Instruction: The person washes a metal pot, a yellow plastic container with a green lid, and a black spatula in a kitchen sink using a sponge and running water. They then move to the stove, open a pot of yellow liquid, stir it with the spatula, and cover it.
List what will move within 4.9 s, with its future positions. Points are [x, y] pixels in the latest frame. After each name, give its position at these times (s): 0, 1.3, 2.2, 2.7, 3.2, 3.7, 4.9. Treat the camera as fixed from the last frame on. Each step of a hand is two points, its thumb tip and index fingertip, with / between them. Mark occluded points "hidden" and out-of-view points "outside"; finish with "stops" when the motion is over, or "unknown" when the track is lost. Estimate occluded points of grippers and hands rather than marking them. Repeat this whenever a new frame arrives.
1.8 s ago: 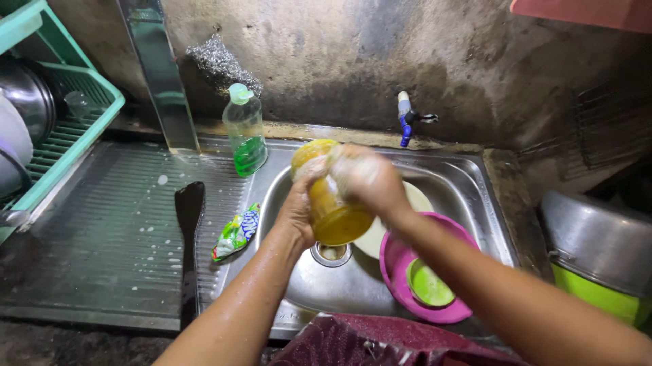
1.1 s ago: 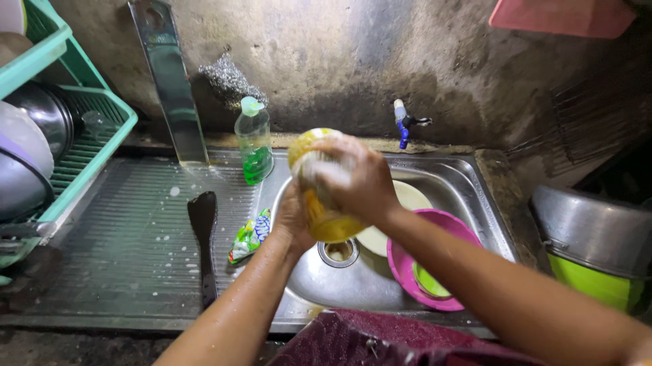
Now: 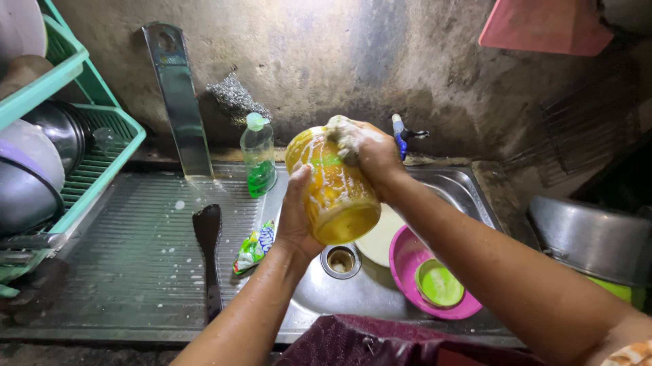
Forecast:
yellow plastic container with green handle: [332, 186] [326, 178] [307, 156] [308, 168] [340, 183] [354, 174] [361, 180]
worn olive-green sponge: [344, 138] [311, 201] [308, 183] [377, 118] [370, 190] hidden hidden
left hand: [302, 166]/[332, 156] [313, 170]/[340, 170] [283, 146]/[321, 139] [280, 159]/[319, 153] [280, 153]/[320, 154] [317, 133]/[330, 139] [329, 141]/[340, 151]
right hand: [346, 131]/[336, 124] [324, 185]/[324, 165] [318, 185]/[317, 161] [390, 111]/[393, 103] [370, 164]/[349, 165] [334, 210]/[332, 201] [337, 170]/[321, 165]

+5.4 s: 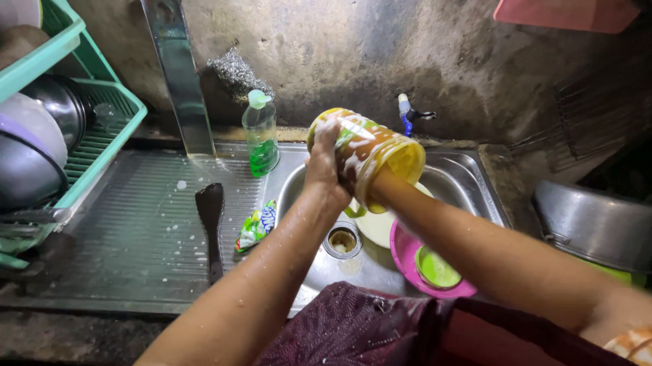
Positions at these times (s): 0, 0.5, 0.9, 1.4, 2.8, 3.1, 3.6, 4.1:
yellow plastic container with green handle: [368, 159] [365, 157] [371, 163] [374, 161] [364, 173] [328, 189] [332, 217] [331, 228]
round green lid: [438, 267] [438, 267] [438, 267] [438, 267] [438, 267] [438, 267] [438, 267] [453, 214]
worn olive-green sponge: hidden hidden hidden hidden hidden [366, 212] [407, 234] [403, 231]
pink plastic bowl: [434, 256] [434, 256] [434, 256] [434, 256] [434, 256] [434, 256] [434, 256] [437, 216]
left hand: [334, 122]/[342, 128] [330, 126]/[344, 124] [347, 125]/[336, 136] [350, 120]/[328, 137] [331, 140]/[328, 156] [301, 154]/[311, 163] [311, 203]/[344, 211] [330, 232]/[335, 237]
right hand: [352, 139]/[335, 135] [358, 136]/[342, 131] [353, 145]/[335, 143] [352, 140]/[336, 138] [350, 160]/[332, 158] [382, 200]/[363, 199] [430, 241]/[437, 232] [442, 241]/[444, 236]

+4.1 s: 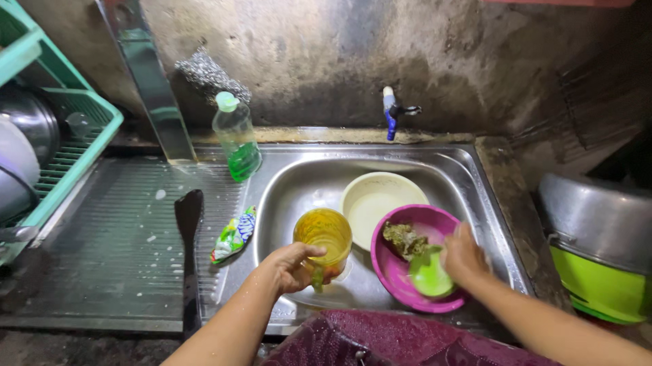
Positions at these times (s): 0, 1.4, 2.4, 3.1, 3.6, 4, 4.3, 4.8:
yellow plastic container with green handle: [323, 242] [307, 203] [315, 183] stops
round green lid: [433, 271] [429, 129] [391, 113] [378, 111] [377, 121] [382, 120] [383, 121] [376, 122]
worn olive-green sponge: [404, 240] [512, 160] stops
pink plastic bowl: [422, 257] [500, 152] [508, 155] stops
left hand: [321, 247]/[329, 250] [313, 210]/[316, 209] [385, 167]/[392, 157] [378, 160]/[392, 163] [375, 164]/[390, 163] [376, 162]/[390, 157] [378, 163]/[387, 158] [362, 149]/[380, 164]
right hand: [447, 251]/[448, 245] [471, 170]/[475, 175] [410, 114]/[411, 118] [389, 166]/[386, 159] [395, 147]/[394, 145] [415, 119]/[416, 109] [421, 126]/[426, 118] [378, 172]/[373, 167]

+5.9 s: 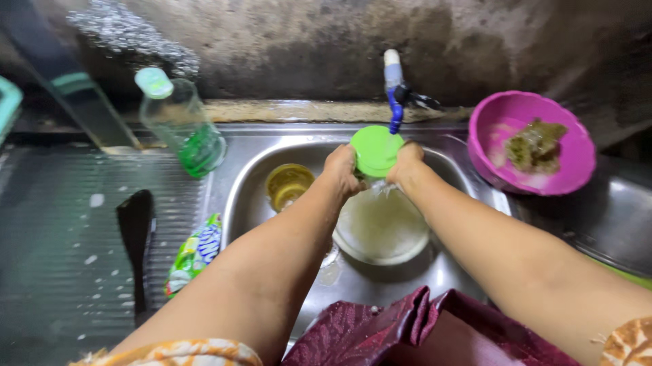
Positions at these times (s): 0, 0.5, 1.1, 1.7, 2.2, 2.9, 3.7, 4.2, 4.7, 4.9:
round green lid: [377, 150] [419, 153] [416, 163] [383, 154] [372, 159] [390, 149] [380, 150] [367, 150] [378, 142] [363, 148]
left hand: [358, 142]/[365, 144] [387, 125]/[388, 142] [407, 127]/[397, 145] [362, 128]/[389, 137] [356, 130]/[381, 138] [358, 124]/[384, 135] [355, 123]/[379, 135] [345, 135]/[359, 145] [355, 110]/[356, 124] [329, 127]/[341, 141]
right hand: [402, 142]/[381, 138] [448, 146]/[432, 141] [445, 150]/[431, 150] [374, 159]/[371, 158] [371, 153]/[370, 147] [374, 157]/[370, 148] [374, 160]/[371, 154] [377, 151]/[371, 150] [389, 141]/[370, 144] [386, 121]/[373, 128]

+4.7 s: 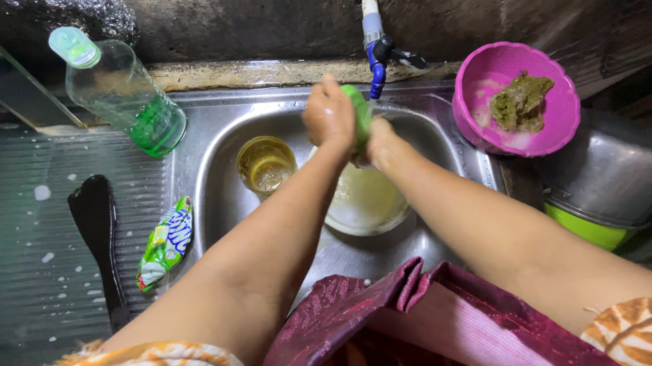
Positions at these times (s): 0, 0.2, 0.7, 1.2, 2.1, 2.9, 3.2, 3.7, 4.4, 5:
yellow plastic container with green handle: [267, 166] [267, 166] [267, 166] [267, 166] [267, 166] [267, 166] [267, 166] [270, 187] [354, 155] [362, 153]
round green lid: [357, 116] [341, 123] [367, 114] [369, 112] [346, 106] [367, 137] [344, 133] [255, 111] [260, 126] [265, 146]
left hand: [330, 81]/[332, 97] [303, 102]/[317, 117] [350, 100]/[354, 98] [381, 135]/[372, 133] [342, 133]/[354, 140] [346, 144]/[349, 135] [318, 130]/[319, 111] [232, 112]/[237, 86] [234, 124]/[239, 101] [235, 143]/[242, 121]
right hand: [368, 114]/[348, 118] [365, 93]/[351, 101] [384, 105]/[385, 91] [391, 111]/[387, 98] [351, 117]/[343, 107] [384, 135]/[381, 124] [367, 126]/[358, 129] [285, 201]/[277, 195] [387, 149]/[380, 147] [395, 159]/[386, 155]

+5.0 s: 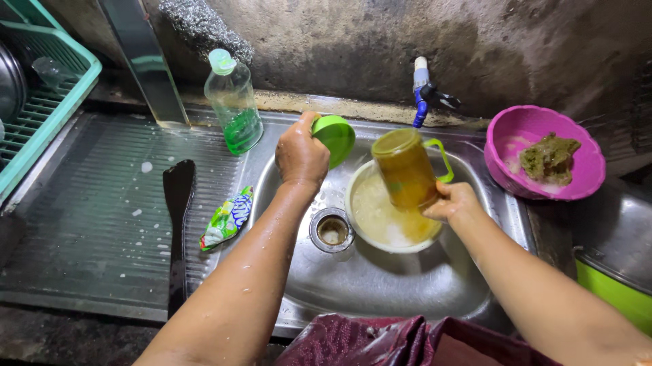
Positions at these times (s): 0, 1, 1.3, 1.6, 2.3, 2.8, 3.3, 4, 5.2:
yellow plastic container with green handle: [405, 170] [411, 168] [395, 159] [403, 165] [416, 170] [441, 129] [426, 180] [438, 177] [432, 162]
round green lid: [332, 141] [361, 178] [367, 177] [370, 183] [348, 168] [380, 191] [357, 199] [377, 198] [385, 188]
left hand: [310, 135]/[318, 120] [366, 145]/[396, 164] [378, 147]/[388, 160] [387, 159]/[389, 167] [360, 141]/[381, 155] [385, 167]/[391, 150] [362, 178]/[366, 178] [394, 147]/[381, 165] [397, 172]/[400, 173]
right hand: [435, 182]/[427, 177] [410, 156]/[403, 139] [445, 108]/[443, 90] [449, 107]/[444, 101] [424, 159]/[427, 161] [469, 71]/[459, 82] [431, 135]/[423, 142] [408, 176]/[411, 171] [414, 183]/[413, 175]

